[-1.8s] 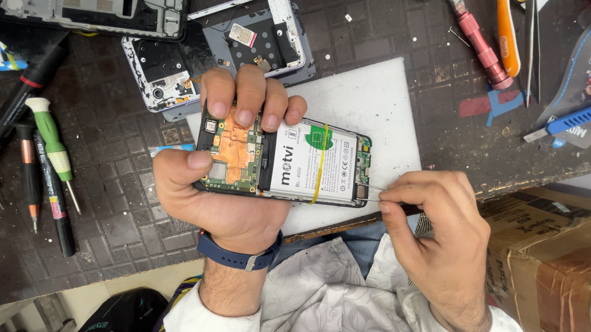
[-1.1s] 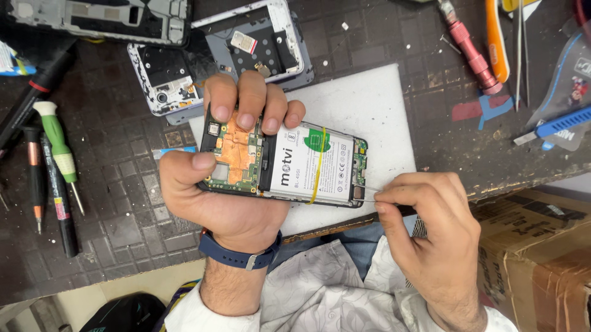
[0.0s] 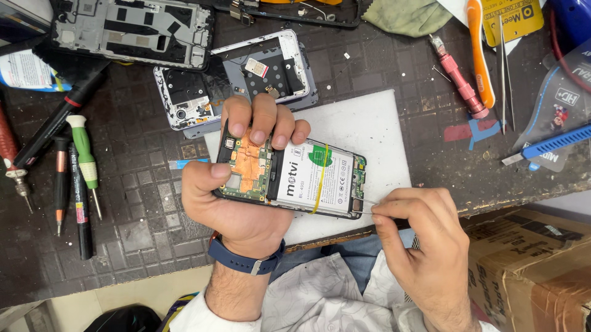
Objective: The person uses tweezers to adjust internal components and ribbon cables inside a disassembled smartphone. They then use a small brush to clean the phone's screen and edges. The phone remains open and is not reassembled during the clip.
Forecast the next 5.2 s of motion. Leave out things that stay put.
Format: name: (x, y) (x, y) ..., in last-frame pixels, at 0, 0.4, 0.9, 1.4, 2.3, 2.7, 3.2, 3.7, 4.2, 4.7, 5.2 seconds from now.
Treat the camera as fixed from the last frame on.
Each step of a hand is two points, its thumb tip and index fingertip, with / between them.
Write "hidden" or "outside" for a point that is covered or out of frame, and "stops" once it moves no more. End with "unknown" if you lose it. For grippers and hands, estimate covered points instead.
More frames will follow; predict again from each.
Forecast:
silver metal tweezers: (370, 208) (370, 209) (370, 208) (370, 208) (479, 177) (487, 123) (521, 116) (486, 155) (477, 164) (456, 163) (453, 164)
left hand: (220, 172)/(237, 146) (221, 172)/(236, 146) (221, 172)/(239, 146) (221, 172)/(239, 146) (216, 170)/(234, 146) (196, 155)/(236, 146) (176, 143)/(230, 144) (177, 147)/(231, 148) (193, 150)/(239, 143) stops
right hand: (376, 214)/(383, 209) (376, 215)/(382, 210) (376, 214)/(383, 210) (376, 215)/(383, 210) (495, 167)/(507, 159) (514, 153)/(513, 163) (504, 151)/(504, 167) (464, 151)/(474, 147) (433, 165)/(450, 160) (404, 165)/(418, 157) (401, 166)/(417, 158)

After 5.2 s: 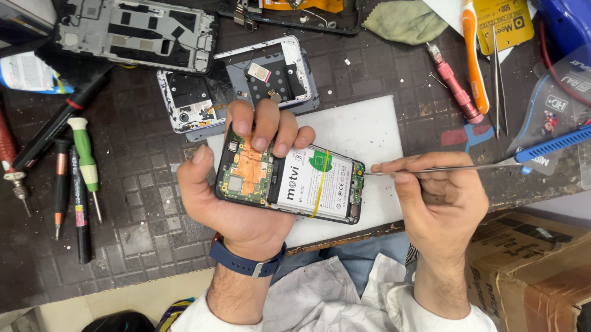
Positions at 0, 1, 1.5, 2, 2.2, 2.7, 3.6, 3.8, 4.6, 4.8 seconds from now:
opened black smartphone with yellow rubber band: (290, 177) (295, 183) (318, 221) (324, 227) (320, 224) (320, 218) (315, 219) (295, 194) (305, 186) (325, 162)
silver metal tweezers: (451, 169) (477, 161) (361, 236) (237, 315) (226, 308) (237, 309) (265, 321) (291, 297) (394, 200) (387, 194)
left hand: (201, 154)/(243, 151) (218, 181)/(254, 152) (347, 241)/(296, 186) (362, 245)/(307, 198) (358, 249)/(305, 202) (358, 246)/(309, 199) (345, 237)/(297, 178) (309, 206)/(261, 142) (270, 153)/(315, 111) (321, 141)/(359, 115)
right hand: (400, 171)/(416, 162) (433, 171)/(431, 167) (358, 313)/(356, 293) (319, 270)/(310, 215) (395, 229)/(336, 175) (237, 305)/(263, 239) (274, 297)/(277, 270) (291, 317)/(288, 294) (378, 237)/(365, 213) (379, 231)/(371, 205)

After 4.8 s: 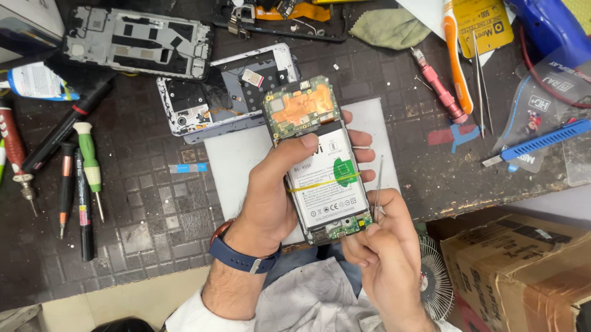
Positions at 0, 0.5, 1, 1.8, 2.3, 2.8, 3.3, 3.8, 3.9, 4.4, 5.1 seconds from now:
opened black smartphone with yellow rubber band: (317, 161) (314, 164) (320, 170) (340, 185) (341, 186) (341, 189) (314, 161) (315, 169) (314, 166) stops
silver metal tweezers: (378, 192) (374, 197) (422, 154) (408, 133) (407, 132) (406, 139) (437, 152) (450, 155) (455, 162) (455, 167) (455, 157)
left hand: (310, 139)/(347, 116) (312, 149)/(346, 122) (307, 134)/(360, 132) (350, 159)/(369, 154) (351, 160)/(373, 155) (350, 161)/(372, 154) (306, 129)/(339, 113) (328, 134)/(343, 121) (326, 133)/(340, 119) (327, 132)/(338, 122) (329, 134)/(340, 124)
right hand: (371, 227)/(363, 203) (357, 218)/(359, 207) (403, 183)/(391, 174) (369, 158)/(374, 133) (371, 159)/(375, 135) (376, 160)/(376, 140) (435, 158)/(413, 166) (445, 167)/(425, 158) (449, 171)/(429, 160) (428, 162)/(445, 155) (422, 151)/(440, 146)

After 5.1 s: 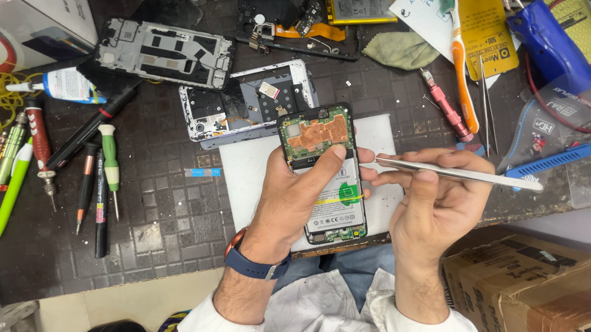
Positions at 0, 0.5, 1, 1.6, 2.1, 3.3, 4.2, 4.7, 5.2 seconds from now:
opened black smartphone with yellow rubber band: (327, 175) (329, 176) (329, 177) (332, 179) (333, 180) (338, 178) stops
silver metal tweezers: (459, 173) (459, 171) (462, 170) (462, 169) (462, 168) (436, 177) stops
left hand: (340, 147)/(350, 138) (343, 149)/(355, 142) (344, 152)/(357, 142) (347, 154)/(361, 143) (349, 157)/(364, 147) (352, 181)/(372, 160) (351, 183)/(370, 160) (352, 185)/(374, 164) (351, 183)/(371, 158)
right hand: (428, 166)/(445, 162) (430, 166)/(446, 163) (437, 163)/(451, 160) (432, 163)/(444, 162) (436, 161)/(450, 157) (405, 174)/(409, 168) stops

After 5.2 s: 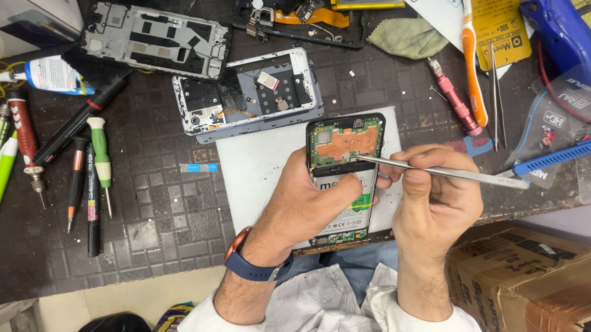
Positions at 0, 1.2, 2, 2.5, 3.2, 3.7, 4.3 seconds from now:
opened black smartphone with yellow rubber band: (344, 178) (304, 161) (339, 162) (338, 179) (333, 176) (327, 183) (340, 181)
silver metal tweezers: (443, 172) (464, 157) (464, 205) (439, 218) (457, 184) (365, 198) hidden
left hand: (355, 180)/(377, 153) (274, 162)/(327, 100) (335, 148)/(320, 108) (347, 156)/(334, 111) (334, 135)/(324, 108) (347, 157)/(324, 122) (374, 174)/(343, 128)
right hand: (411, 172)/(417, 163) (446, 155)/(446, 152) (433, 198)/(453, 186) (424, 210)/(430, 188) (448, 197)/(431, 160) (367, 199)/(363, 185) (378, 186)/(379, 192)

